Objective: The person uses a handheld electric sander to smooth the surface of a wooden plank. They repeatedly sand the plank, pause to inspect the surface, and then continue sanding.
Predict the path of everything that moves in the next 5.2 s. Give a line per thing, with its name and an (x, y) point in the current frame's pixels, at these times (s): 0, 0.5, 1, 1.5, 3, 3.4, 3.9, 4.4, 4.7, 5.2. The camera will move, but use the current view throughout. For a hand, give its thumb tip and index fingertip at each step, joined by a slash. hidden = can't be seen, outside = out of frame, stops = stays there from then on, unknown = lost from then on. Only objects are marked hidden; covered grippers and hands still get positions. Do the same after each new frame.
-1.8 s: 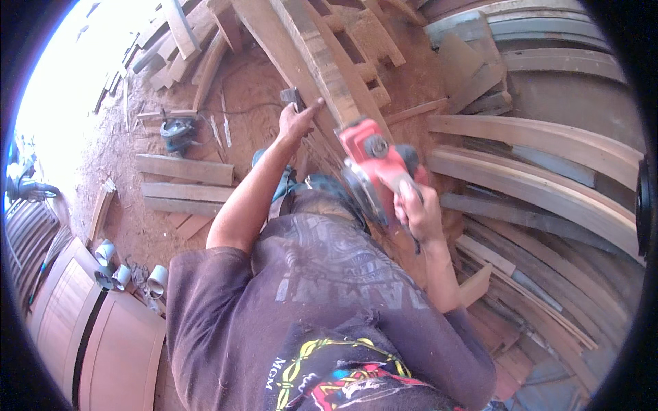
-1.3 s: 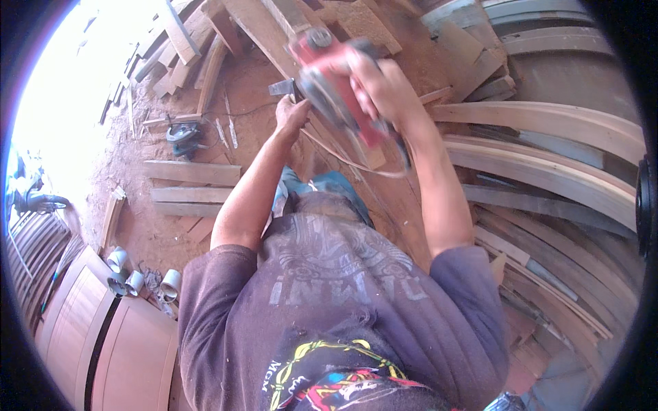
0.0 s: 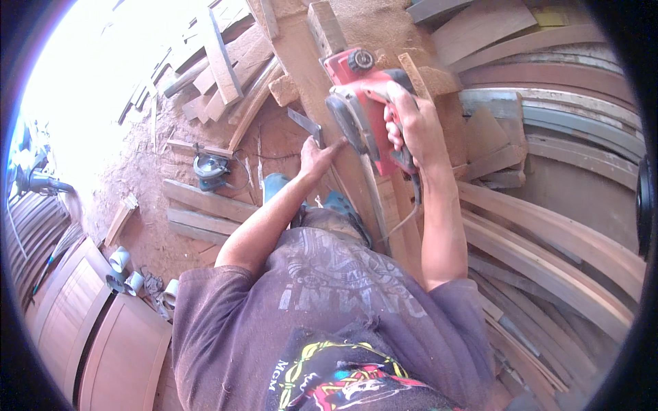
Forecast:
red electric planer: (367, 111) (336, 16) (367, 117) (340, 53) outside (384, 172) (417, 259) (416, 257) (411, 254) (409, 251)
long wooden plank: (368, 164) (363, 140) (343, 80) (368, 148) (362, 115) (356, 111) (349, 135) (342, 109) (327, 120) (324, 149)
metal try square: (307, 125) (311, 126) (310, 129) (311, 127) (314, 123) (249, 146) (375, 101) (347, 76) (323, 86) (264, 198)
left hand: (344, 142)/(328, 140) (348, 141)/(330, 140) (343, 146)/(329, 144) (347, 142)/(332, 143) (344, 142)/(329, 141) (278, 155)/(276, 157) (339, 128)/(349, 104) (344, 117)/(332, 96) (337, 121)/(320, 104) (282, 214)/(275, 196)
right hand: (394, 86)/(387, 118) outside (398, 114)/(394, 146) (368, 25)/(368, 61) outside (419, 164)/(398, 181) (431, 274)/(413, 272) (418, 262)/(405, 264) (414, 254)/(404, 258) (421, 253)/(410, 258)

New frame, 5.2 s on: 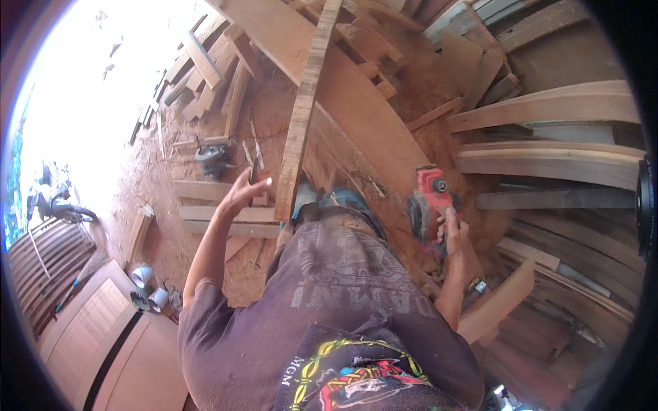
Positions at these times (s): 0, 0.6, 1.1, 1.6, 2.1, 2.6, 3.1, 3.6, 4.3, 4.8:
red electric planer: (434, 208) (436, 216) (436, 216) (436, 216) (436, 216) (436, 216) (433, 210) (436, 211) (339, 105) (405, 186)
long wooden plank: (305, 103) (309, 87) (311, 79) (304, 34) (320, 67) (302, 68) (323, 92) (334, 105) (362, 119) (339, 94)
metal try square: (253, 171) (347, 179) (336, 148) (274, 93) (280, 89) (318, 105) (316, 142) (320, 132) (329, 131) (329, 134)
left hand: (272, 181)/(268, 171) (373, 193)/(363, 179) (362, 151)/(359, 145) (320, 83)/(322, 78) (324, 83)/(305, 78) (356, 122)/(331, 119) (338, 136)/(333, 142) (336, 121)/(338, 130) (351, 126)/(349, 136) (348, 129)/(350, 138)
right hand: (450, 208)/(440, 221) (361, 209)/(374, 180) (368, 164)/(384, 138) (344, 113)/(360, 42) (374, 149)/(396, 114) (376, 162)/(385, 139) (437, 208)/(451, 199) (458, 215)/(443, 225) (334, 53)/(324, 77) (432, 191)/(431, 209)

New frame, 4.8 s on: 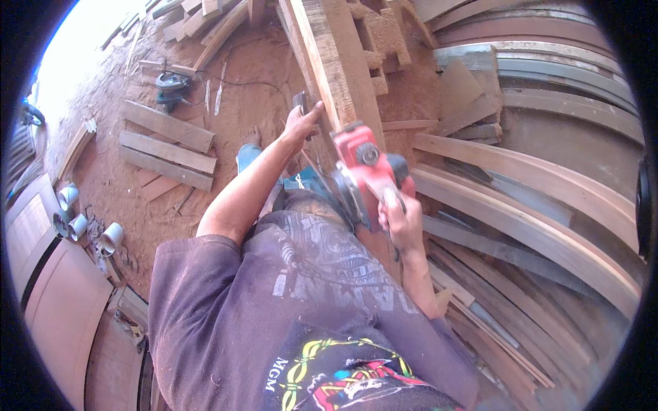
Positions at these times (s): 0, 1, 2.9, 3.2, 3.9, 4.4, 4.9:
red electric planer: (368, 177) (380, 179) hidden hidden (376, 97) (392, 56) (390, 155)
long wooden plank: (329, 67) (317, 49) (314, 27) outside (307, 19) stops
metal try square: (300, 102) (289, 89) (288, 40) (278, 23) (229, 88) (204, 134) (187, 163)
left hand: (321, 104)/(319, 113) (310, 91)/(308, 99) (301, 41)/(298, 42) (302, 32)/(292, 38) (272, 13)/(268, 23) (200, 120)/(205, 125) (196, 147)/(200, 152)
right hand: (388, 192)/(380, 210) (386, 198)/(379, 215) outside unknown

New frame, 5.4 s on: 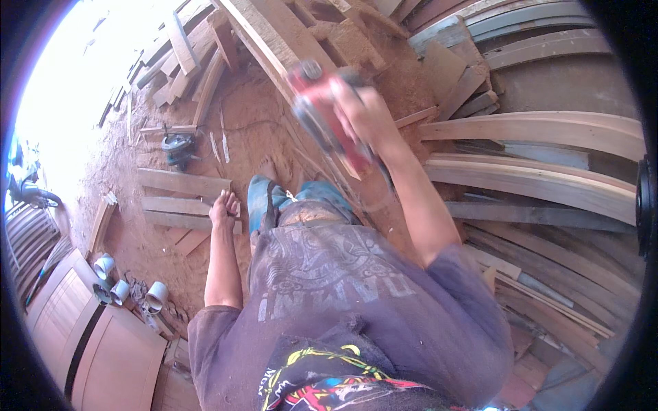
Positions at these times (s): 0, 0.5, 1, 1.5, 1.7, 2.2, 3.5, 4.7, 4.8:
red electric planer: (331, 115) (373, 187) (312, 96) outside outside (234, 5) (358, 135) (413, 248) (413, 248)
long wooden plank: (276, 57) (276, 57) (276, 57) (272, 54) (268, 43) (262, 30) (270, 67) (294, 60) (292, 60)
metal try square: (228, 197) (217, 155) (229, 73) (246, 55) (250, 57) (247, 54) hidden (292, 143) (299, 144)
left hand: (222, 190)/(226, 191) (233, 145)/(234, 148) (247, 63)/(247, 72) (264, 54)/(266, 59) (264, 55)/(263, 61) (262, 50)/(263, 60) (242, 86)/(241, 96) (311, 144)/(311, 145) (323, 145)/(324, 143)
right hand: (334, 84)/(324, 107) (394, 184)/(388, 206) (351, 110)/(353, 138) outside/(260, 15) outside (295, 23)/(298, 51) (373, 151)/(375, 173) (347, 167)/(362, 147) (345, 168)/(359, 148)

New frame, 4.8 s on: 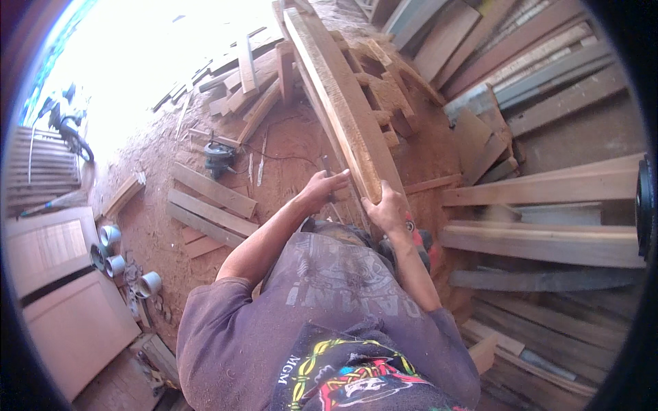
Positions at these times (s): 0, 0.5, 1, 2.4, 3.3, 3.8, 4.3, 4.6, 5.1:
red electric planer: (414, 245) (414, 245) (414, 245) (414, 245) (414, 245) (408, 241) (394, 209) (352, 137) (375, 176)
long wooden plank: (335, 101) (345, 48) (330, 42) (333, 44) (331, 105) (338, 133) (342, 146) (339, 130) (346, 139)
metal try square: (327, 167) (305, 59) (301, 58) (296, 58) (291, 167) (320, 155) (322, 157) stops
left hand: (347, 171)/(348, 173) (333, 59)/(343, 65) (323, 57)/(337, 65) (323, 58)/(333, 62) (319, 171)/(313, 177) (337, 149)/(334, 163) (339, 152)/(336, 161) (341, 158)/(337, 171) (341, 157)/(340, 168)
right hand: (363, 194)/(378, 180) (349, 92)/(373, 60) (338, 92)/(369, 45) (337, 91)/(373, 52) (361, 204)/(378, 183) (418, 255)/(413, 261) (417, 237)/(411, 252) (387, 168)/(388, 191) (404, 212)/(403, 230)

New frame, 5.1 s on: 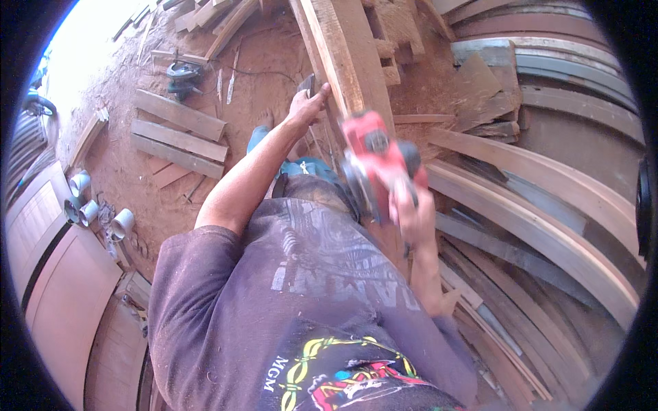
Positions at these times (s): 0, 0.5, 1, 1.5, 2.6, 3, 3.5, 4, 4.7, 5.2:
red electric planer: (378, 170) (329, 35) (379, 174) (333, 19) outside hidden outside (380, 197) (384, 210) (397, 210)
long wooden plank: (335, 60) (348, 92) (333, 56) outside outside outside (323, 43) (328, 33) (328, 33) (333, 24)
metal try square: (307, 85) (308, 88) (308, 83) (268, 12) (299, 26) (300, 21) (284, 13) (246, 86) (266, 102) (316, 105)
left hand: (327, 86)/(323, 96) (331, 90)/(325, 100) (327, 86)/(322, 94) (297, 4)/(292, 19) (312, 30)/(309, 39) (313, 22)/(304, 30) (308, 16)/(306, 25) (262, 79)/(261, 88) (287, 104)/(286, 107) (335, 110)/(338, 115)
right hand: (396, 181)/(389, 197) (347, 4)/(334, 31) (397, 193)/(388, 208) (367, 61)/(363, 88) outside/(342, 8) unknown

